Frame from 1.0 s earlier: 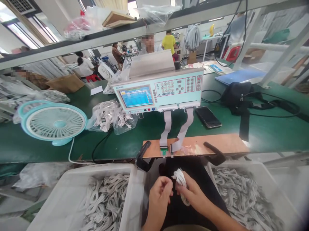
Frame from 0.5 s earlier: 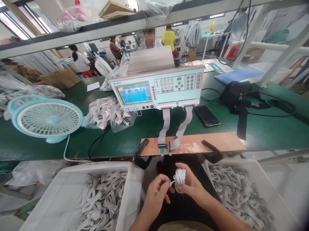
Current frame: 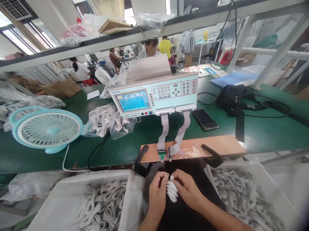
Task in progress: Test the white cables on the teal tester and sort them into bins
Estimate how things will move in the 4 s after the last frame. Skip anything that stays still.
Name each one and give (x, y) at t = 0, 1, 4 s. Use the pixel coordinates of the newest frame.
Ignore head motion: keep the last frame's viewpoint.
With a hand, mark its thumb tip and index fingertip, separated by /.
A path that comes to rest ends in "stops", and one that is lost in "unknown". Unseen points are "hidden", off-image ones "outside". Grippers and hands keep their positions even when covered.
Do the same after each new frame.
coiled white cable: (172, 191) (171, 175) (171, 178)
left hand: (166, 175)/(169, 177) (164, 166)/(167, 173) (161, 176)/(161, 169)
right hand: (172, 179)/(173, 185) (169, 162)/(170, 168) (169, 164)/(171, 169)

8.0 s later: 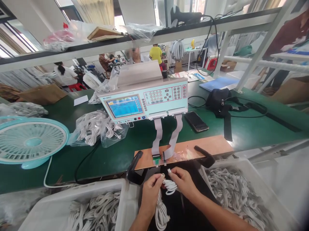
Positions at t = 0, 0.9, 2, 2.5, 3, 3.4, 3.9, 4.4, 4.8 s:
coiled white cable: (170, 187) (167, 182) (165, 181) (165, 179) (165, 177) (217, 202) hidden hidden hidden
coiled white cable: (161, 213) (152, 213) (159, 206) (159, 189) (161, 190) (167, 222) (184, 201) (184, 194) (172, 201)
left hand: (164, 176)/(165, 176) (159, 173)/(161, 181) (159, 170)/(161, 177) (159, 166)/(160, 174) (160, 167)/(161, 174) (163, 177)/(168, 188) (179, 194)/(176, 185) (181, 199)/(184, 201) (168, 183)/(169, 189)
right hand: (169, 173)/(170, 179) (165, 170)/(167, 176) (164, 168)/(163, 174) (164, 168)/(162, 171) (163, 169)/(164, 174) (207, 188)/(214, 195) (184, 199)/(183, 204) (185, 195)/(187, 186) (172, 207)/(170, 208)

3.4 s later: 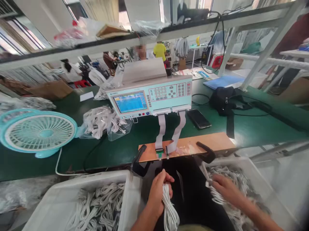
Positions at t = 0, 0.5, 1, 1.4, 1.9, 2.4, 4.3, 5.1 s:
coiled white cable: (169, 209) (185, 192) (185, 186) (174, 191) (169, 176) (168, 172) hidden (167, 172)
left hand: (165, 169)/(170, 179) (180, 185)/(177, 177) (182, 189)/(184, 192) (171, 174)/(171, 180) (165, 166)/(166, 168) (164, 166)/(166, 170) outside unknown
right hand: (207, 182)/(213, 189) (185, 189)/(184, 194) (186, 187)/(188, 179) (174, 196)/(171, 197) (169, 163)/(169, 168) (167, 162)/(169, 168) unknown

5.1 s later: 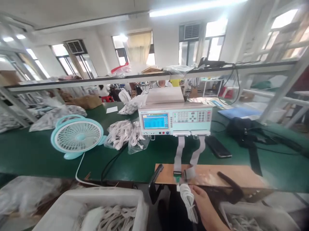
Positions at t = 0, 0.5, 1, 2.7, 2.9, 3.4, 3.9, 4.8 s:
coiled white cable: (188, 201) (193, 212) hidden hidden hidden hidden hidden hidden
coiled white cable: hidden (184, 194) (188, 220) outside outside (193, 228) (196, 225) (189, 209)
coiled white cable: hidden (170, 221) outside hidden hidden hidden hidden outside
right hand: (186, 187)/(186, 194) (187, 190)/(188, 198) outside outside outside (202, 221)/(201, 225) (198, 209)/(198, 216) (189, 191)/(186, 196)

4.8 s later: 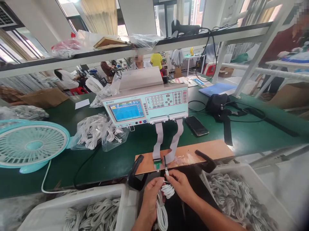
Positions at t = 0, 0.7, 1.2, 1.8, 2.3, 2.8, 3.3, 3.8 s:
coiled white cable: (162, 214) (155, 211) (158, 206) (159, 205) (156, 205) (156, 204) (165, 204) (165, 218)
left hand: (163, 178)/(164, 180) (162, 177)/(164, 184) (159, 174)/(161, 180) (160, 173)/(162, 180) (160, 171)/(161, 179) (160, 171)/(160, 179) (166, 177)/(167, 185) (157, 179)/(161, 188)
right hand: (167, 175)/(165, 180) (164, 174)/(164, 179) (165, 173)/(167, 180) (164, 173)/(164, 179) (165, 172)/(163, 178) (164, 172)/(165, 179) (166, 181)/(171, 187) unknown

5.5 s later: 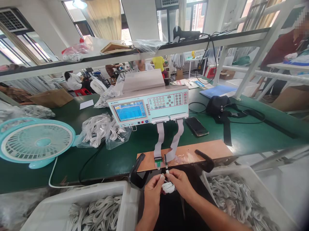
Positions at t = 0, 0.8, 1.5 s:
left hand: (164, 177)/(165, 176) (160, 173)/(162, 181) (159, 171)/(161, 179)

